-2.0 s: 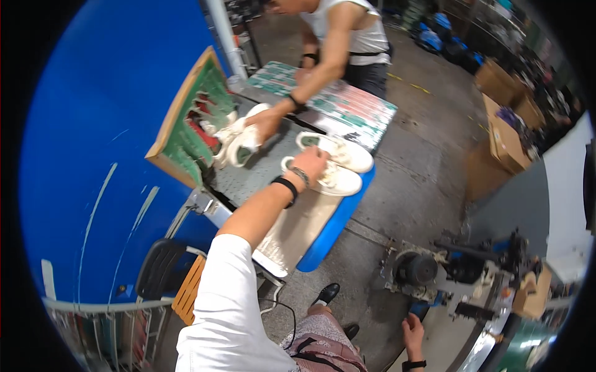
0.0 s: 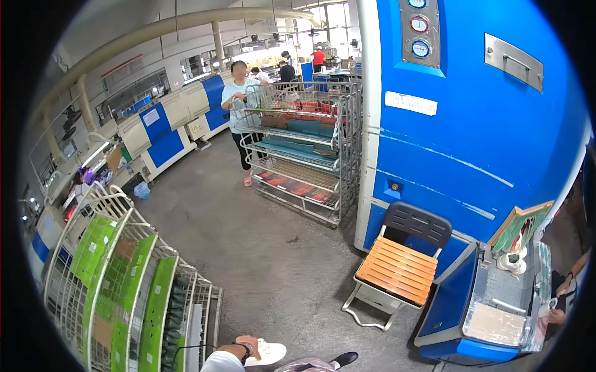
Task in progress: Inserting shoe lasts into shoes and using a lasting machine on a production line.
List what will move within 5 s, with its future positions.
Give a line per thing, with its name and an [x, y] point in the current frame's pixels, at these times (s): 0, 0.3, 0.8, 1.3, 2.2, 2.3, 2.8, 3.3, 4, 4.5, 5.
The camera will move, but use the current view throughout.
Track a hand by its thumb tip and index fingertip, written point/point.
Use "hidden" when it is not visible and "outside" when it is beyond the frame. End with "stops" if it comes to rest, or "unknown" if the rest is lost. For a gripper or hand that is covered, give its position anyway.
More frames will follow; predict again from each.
white sneaker: [264, 352] [256, 349] [257, 324] [288, 329] hidden hidden hidden hidden hidden hidden outside
left hand: [264, 358]/[254, 348] [253, 356]/[243, 344] [251, 331]/[248, 319] [278, 319]/[287, 308] unknown

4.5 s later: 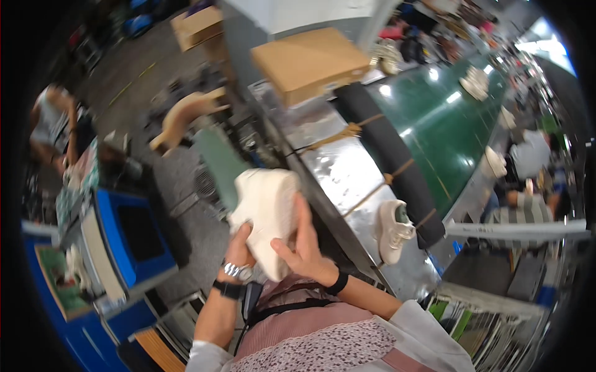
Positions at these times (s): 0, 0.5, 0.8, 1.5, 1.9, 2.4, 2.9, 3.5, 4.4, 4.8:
white sneaker: [266, 219] [244, 286] [252, 243] [368, 179] [365, 183] stops
white sneaker: [394, 231] [394, 231] [394, 231] [394, 231] [395, 231] [290, 207] [238, 160] [251, 166] [240, 262] [280, 257]
green shoe last: [220, 163] [213, 181] [274, 185] [420, 258] [418, 272] stops
green shoe last: [401, 215] [401, 215] [401, 215] [401, 215] [402, 213] [257, 182] hidden hidden [215, 171] [269, 182]
left hand: [242, 222]/[253, 211] [247, 294]/[238, 275] [255, 250]/[247, 231] [355, 189]/[351, 172] [324, 142]/[330, 146] [274, 200]/[286, 190] [216, 159]/[241, 138] [235, 169]/[260, 156] [232, 270]/[232, 250] [283, 261]/[270, 234]
right hand: [277, 242]/[299, 197] [233, 158]/[204, 171] [290, 183]/[267, 183] [408, 257]/[428, 254] [391, 224]/[407, 213] [309, 194]/[315, 164] [210, 150]/[228, 111] [228, 165]/[242, 132] [241, 166]/[222, 180] [287, 207]/[273, 175]

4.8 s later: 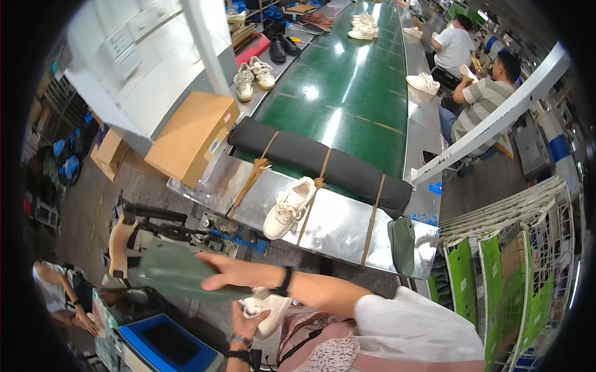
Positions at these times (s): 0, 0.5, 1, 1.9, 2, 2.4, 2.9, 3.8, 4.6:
white sneaker: [289, 207] [290, 202] [344, 152] [374, 127] stops
white sneaker: [266, 310] [311, 222] [343, 176] [376, 131] stops
green shoe last: [402, 246] [402, 246] [402, 246] [412, 266] [425, 276] [425, 322] [438, 338] hidden hidden
green shoe last: [186, 273] [430, 214] [417, 240] [414, 254] [422, 269] [416, 316] [439, 329] hidden hidden
left hand: [269, 312]/[248, 296] [309, 230]/[292, 209] [333, 177]/[339, 153] [382, 255]/[376, 250] [391, 279]/[384, 266] [407, 333]/[403, 320] [424, 341]/[431, 326] [358, 342]/[353, 333] [132, 363]/[122, 355]
right hand: [207, 284]/[195, 262] [411, 241]/[428, 228] [376, 250]/[384, 232] [389, 268]/[396, 275] [402, 292]/[409, 285] [411, 344]/[413, 339] [437, 350]/[438, 349] [429, 326]/[436, 324] [308, 324]/[311, 315]

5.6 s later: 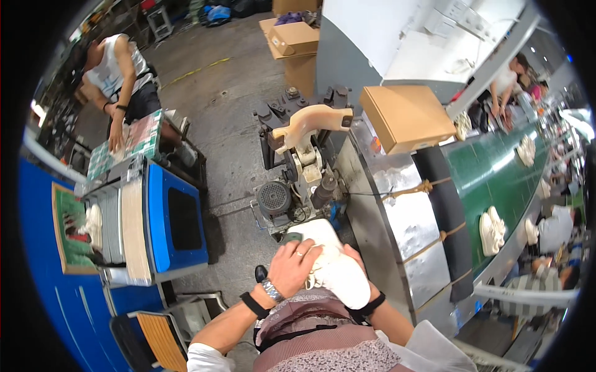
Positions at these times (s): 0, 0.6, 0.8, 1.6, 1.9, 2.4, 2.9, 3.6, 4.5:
white sneaker: [331, 265] [356, 198] [354, 197] [352, 207] [352, 216] [295, 283] [393, 230] [420, 241] [431, 238]
green shoe last: [292, 240] hidden hidden hidden hidden [342, 203] [439, 249] hidden [431, 279]
white sneaker: [117, 146] [117, 146] [117, 146] [117, 146] [117, 146] [117, 146] [117, 146] [117, 146] [139, 207]
left hand: [307, 265]/[316, 246] [351, 213]/[327, 180] [349, 213]/[331, 183] [332, 210]/[355, 201] [335, 223]/[356, 220] [285, 291]/[277, 283] [385, 246]/[371, 224] [294, 264]/[287, 257] [133, 209]/[131, 204]
right hand: [342, 248]/[320, 242] [351, 197]/[367, 150] [343, 197]/[362, 153] [341, 208]/[370, 182] [344, 226]/[379, 200] [356, 191]/[325, 194] [441, 251]/[432, 243] [425, 240]/[434, 228] [348, 291]/[358, 280]

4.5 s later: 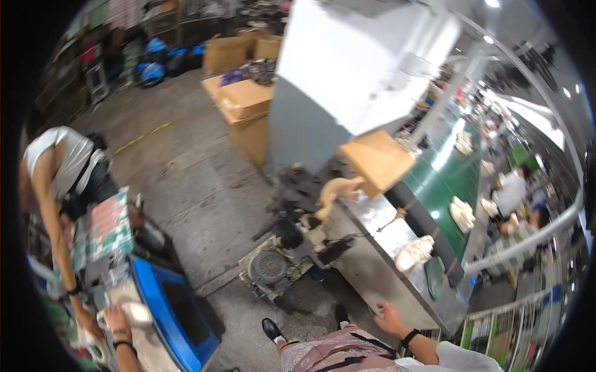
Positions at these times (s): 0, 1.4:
white sneaker: [128, 314] [376, 249]
left hand: [122, 318]/[118, 313] [363, 260]/[337, 243]
right hand: [375, 318]/[378, 306] [360, 253]/[357, 215]

